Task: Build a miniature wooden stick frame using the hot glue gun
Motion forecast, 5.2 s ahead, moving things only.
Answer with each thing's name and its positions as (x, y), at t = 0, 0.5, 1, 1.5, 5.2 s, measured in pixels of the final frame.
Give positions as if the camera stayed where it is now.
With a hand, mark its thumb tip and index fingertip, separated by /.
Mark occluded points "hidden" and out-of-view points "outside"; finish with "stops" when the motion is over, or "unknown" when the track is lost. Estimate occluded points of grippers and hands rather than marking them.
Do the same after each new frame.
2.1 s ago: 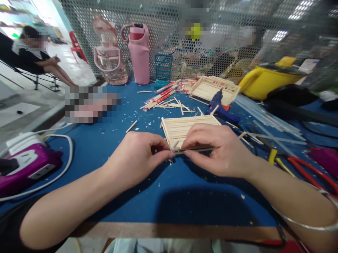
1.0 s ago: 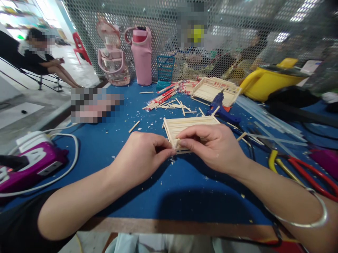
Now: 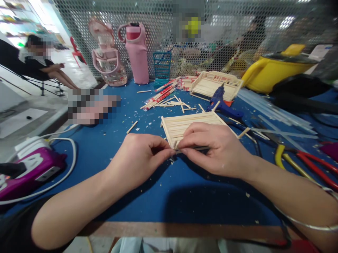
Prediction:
blue hot glue gun: (222, 105) (222, 105) (222, 105) (222, 105) (317, 82)
short wooden stick: (176, 144) (174, 143) (177, 144) (177, 144) (178, 156)
left hand: (173, 151)/(170, 155) (173, 152)/(167, 154) (176, 146)/(176, 148) (174, 148)/(176, 150) (173, 151)/(173, 157)
right hand: (185, 148)/(178, 153) (185, 150)/(177, 153) (186, 148)/(181, 149) (185, 147)/(180, 150) (277, 106)/(276, 94)

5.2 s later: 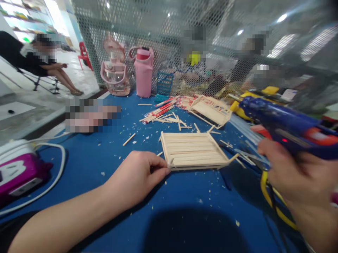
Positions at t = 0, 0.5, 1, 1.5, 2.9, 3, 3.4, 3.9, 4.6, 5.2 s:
wooden stick frame with slatted platform: (192, 150) (194, 156) (195, 158) (192, 152) (190, 158) (191, 158) (190, 158) (190, 157) (185, 156) (190, 156)
blue hot glue gun: (288, 126) (217, 121) (212, 122) stops
short wooden stick: (172, 162) (172, 162) (172, 162) (172, 162) (180, 179) (180, 178) (182, 177) (183, 177) hidden hidden
left hand: (168, 170)/(167, 176) (173, 180)/(168, 190) (174, 182)/(168, 193) (168, 171)/(163, 178) (171, 180)/(178, 169) (171, 180)/(178, 169) (171, 180)/(178, 169) (172, 179)/(177, 168) (166, 141)/(165, 144) (190, 137)/(187, 133)
right hand: (260, 140)/(258, 129) (222, 127)/(220, 115) (242, 133)/(238, 134) (250, 164)/(248, 169) (194, 187)/(185, 189) (193, 186)/(184, 186) (197, 183)/(188, 182) (191, 182)/(186, 184) (204, 147)/(207, 147) (226, 131)/(225, 131)

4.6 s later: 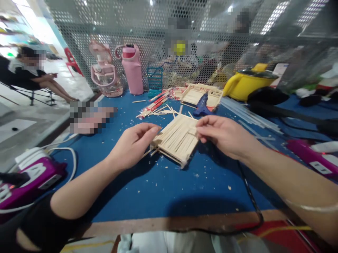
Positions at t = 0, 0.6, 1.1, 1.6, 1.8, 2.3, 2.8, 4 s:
wooden stick frame with slatted platform: (178, 138) (182, 138) (167, 133) (170, 131) (170, 129) (167, 130) stops
left hand: (159, 128)/(161, 133) (179, 121)/(177, 119) (162, 129)/(150, 120) (165, 127)/(162, 124) (176, 140)/(175, 139) (177, 149)/(175, 150) stops
right hand: (195, 129)/(197, 128) (212, 112)/(211, 112) (215, 118)/(214, 120) (203, 120)/(199, 121) (206, 117)/(199, 115) (193, 139)/(188, 141) stops

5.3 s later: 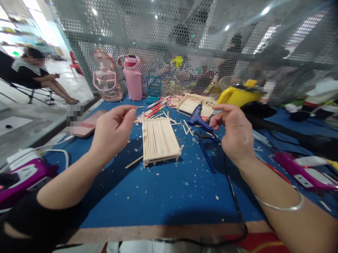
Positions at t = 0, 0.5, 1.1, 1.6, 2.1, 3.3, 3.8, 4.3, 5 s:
wooden stick frame with slatted platform: (160, 140) (161, 140) (164, 134) (161, 133) stops
scissors with red and yellow handles: (264, 164) (264, 164) (264, 164) (264, 164) (264, 164) (276, 181) (274, 209) outside (259, 235)
short wooden stick: hidden hidden hidden (153, 160) (153, 160) (153, 160) (155, 161) (165, 172) (191, 198)
left hand: (135, 112)/(138, 113) (146, 133)/(142, 144) (159, 146)/(151, 154) (131, 139)/(131, 138) (129, 140)/(127, 139) (151, 154)/(144, 159) (150, 161)/(152, 163) (156, 160)/(156, 163) (186, 200)/(182, 185)
right hand: (234, 112)/(213, 109) (192, 145)/(197, 146) (188, 136)/(187, 140) (188, 161)/(203, 164) (197, 192)/(206, 189) (286, 191)/(278, 175) unknown

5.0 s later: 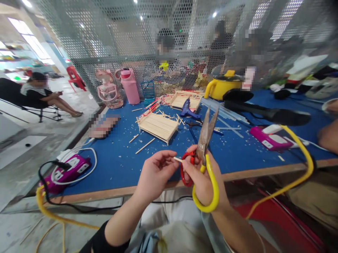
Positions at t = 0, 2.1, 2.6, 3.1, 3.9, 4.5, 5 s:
scissors with red and yellow handles: (201, 158) (191, 188) (230, 172) (258, 160) (230, 137) stops
short wooden stick: (178, 160) (186, 173) (186, 185) (176, 160) (165, 135) (171, 137) (171, 137)
left hand: (175, 160)/(173, 154) (180, 174)/(174, 192) (181, 179)/(176, 198) (162, 147)/(161, 153) (170, 139)/(170, 133) (166, 140)/(166, 137) (170, 138)/(170, 144)
right hand: (183, 157)/(188, 151) (182, 203)/(172, 188) unknown

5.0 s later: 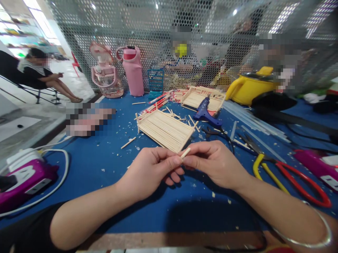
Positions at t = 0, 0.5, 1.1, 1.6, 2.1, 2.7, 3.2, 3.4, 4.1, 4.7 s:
wooden stick frame with slatted platform: (165, 131) (165, 131) (165, 131) (165, 131) (165, 132) (164, 129) (168, 128) (180, 125) stops
short wooden stick: (185, 153) (188, 167) (186, 161) (188, 161) (183, 148) (182, 146) hidden hidden hidden hidden
left hand: (185, 156)/(184, 167) (188, 168)/(186, 180) (188, 163)/(186, 179) (192, 163)/(188, 173) (173, 157)/(170, 165) (180, 153)/(180, 156) (176, 149)/(177, 153) (166, 142)/(166, 143) stops
right hand: (181, 161)/(180, 163) (189, 169)/(192, 177) (202, 160)/(205, 167) (183, 164)/(179, 165) (184, 147)/(181, 150) (180, 151)/(181, 155) (201, 145)/(194, 128) (201, 147)/(198, 131) (195, 146)/(196, 133) (210, 139)/(205, 124)

